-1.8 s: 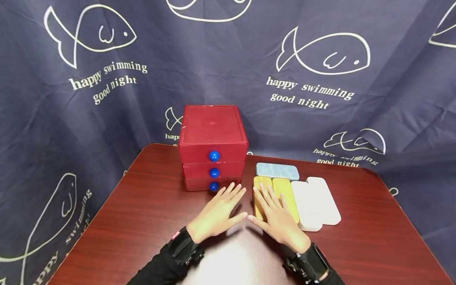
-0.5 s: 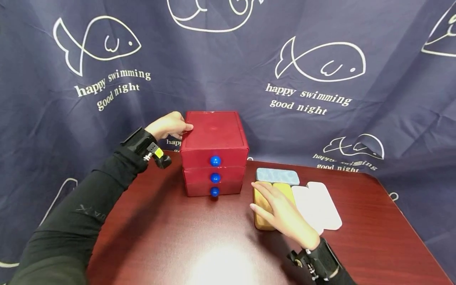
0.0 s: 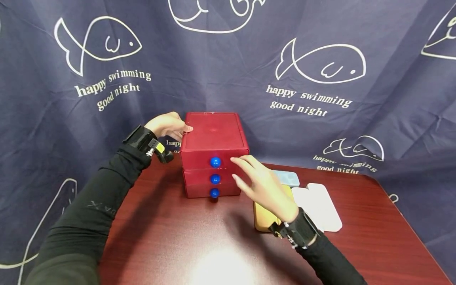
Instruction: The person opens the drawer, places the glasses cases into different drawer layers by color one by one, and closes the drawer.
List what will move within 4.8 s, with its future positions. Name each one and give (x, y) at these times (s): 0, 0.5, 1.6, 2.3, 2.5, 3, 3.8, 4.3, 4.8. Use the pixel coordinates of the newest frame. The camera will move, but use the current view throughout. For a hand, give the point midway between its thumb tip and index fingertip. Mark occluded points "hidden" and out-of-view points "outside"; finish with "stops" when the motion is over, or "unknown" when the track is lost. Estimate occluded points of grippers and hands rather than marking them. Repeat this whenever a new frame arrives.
red drawer with blue knob: (215, 159) (215, 159) (214, 159) (214, 162) (215, 165) (216, 171) (217, 182) stops
right hand: (230, 170) (209, 163) (208, 161) (209, 164) (210, 168) (212, 179) (214, 203) (212, 207) (212, 209)

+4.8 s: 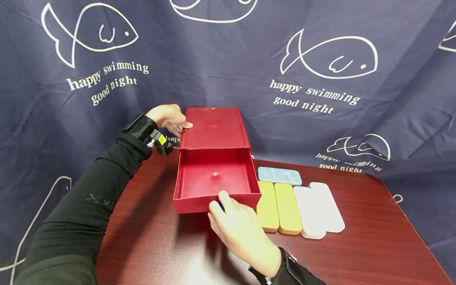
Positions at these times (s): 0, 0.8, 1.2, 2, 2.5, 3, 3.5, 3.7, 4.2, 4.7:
right hand: (211, 212) (276, 182) (311, 180) (331, 202) (327, 205) (329, 206) (329, 203) (326, 201) (327, 205) (330, 200)

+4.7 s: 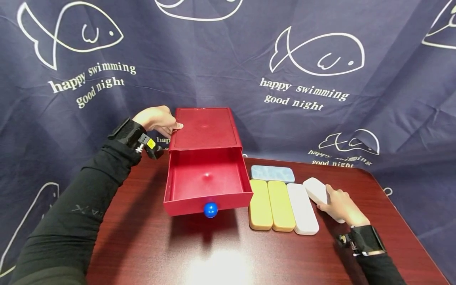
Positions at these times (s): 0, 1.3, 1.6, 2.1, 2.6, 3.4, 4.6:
white glasses case: (324, 199) (326, 193) (328, 180) (321, 149) (283, 142) (228, 160) (210, 172)
right hand: (323, 197) (324, 193) (325, 177) (318, 146) (279, 142) (225, 164) (209, 176)

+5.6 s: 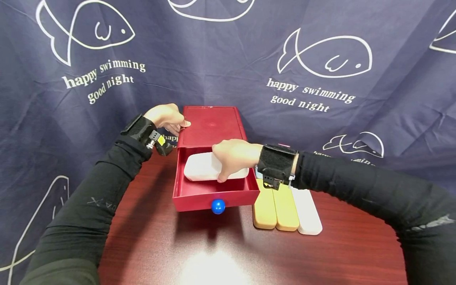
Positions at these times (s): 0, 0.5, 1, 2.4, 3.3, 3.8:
right hand: (216, 171) (215, 173) (215, 174) (221, 167) (250, 155) (283, 158)

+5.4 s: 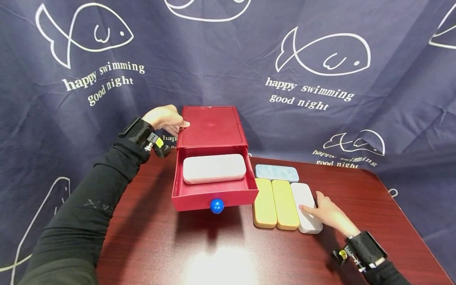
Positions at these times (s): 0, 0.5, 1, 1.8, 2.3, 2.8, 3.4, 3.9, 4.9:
white glasses case: (306, 207) (306, 208) (308, 208) (309, 207) (308, 207) (311, 207) (314, 206) (314, 205) (318, 175)
right hand: (309, 202) (307, 208) (307, 208) (308, 211) (308, 211) (310, 210) (311, 208) (310, 205) (317, 172)

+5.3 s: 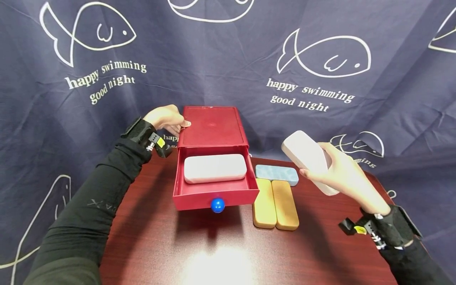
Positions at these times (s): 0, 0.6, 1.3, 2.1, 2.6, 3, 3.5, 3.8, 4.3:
white glasses case: (313, 163) (294, 155) (264, 160) (253, 169) stops
right hand: (308, 160) (289, 154) (260, 164) (248, 173) (245, 173) (248, 176) stops

